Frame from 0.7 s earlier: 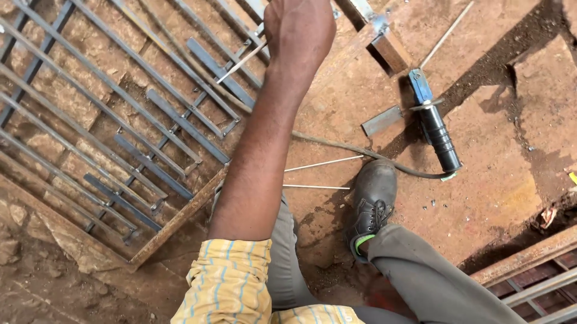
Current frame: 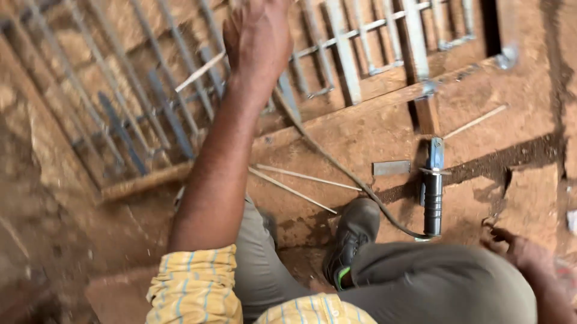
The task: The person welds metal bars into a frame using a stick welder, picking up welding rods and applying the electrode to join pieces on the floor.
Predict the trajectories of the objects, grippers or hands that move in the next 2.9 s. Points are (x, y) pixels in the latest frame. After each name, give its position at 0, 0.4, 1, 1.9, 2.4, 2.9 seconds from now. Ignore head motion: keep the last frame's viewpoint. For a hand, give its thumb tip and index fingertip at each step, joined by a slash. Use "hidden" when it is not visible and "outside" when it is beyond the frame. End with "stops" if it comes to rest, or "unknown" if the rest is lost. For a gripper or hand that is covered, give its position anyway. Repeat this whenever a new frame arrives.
welding rod: (202, 71) (110, 123) (103, 186) (179, 138) (203, 139) (224, 141)
black and blue electrode holder with rod and cable: (434, 184) (434, 184) (434, 184) (461, 208) outside (417, 257)
left hand: (265, 12)/(273, 10) (205, 62)/(212, 64) (186, 154)/(190, 155) (195, 124)/(202, 123) unknown
right hand: (485, 244)/(492, 228) (532, 239)/(531, 215) (511, 208)/(502, 184) (434, 169)/(436, 155) outside (409, 149)/(421, 130)

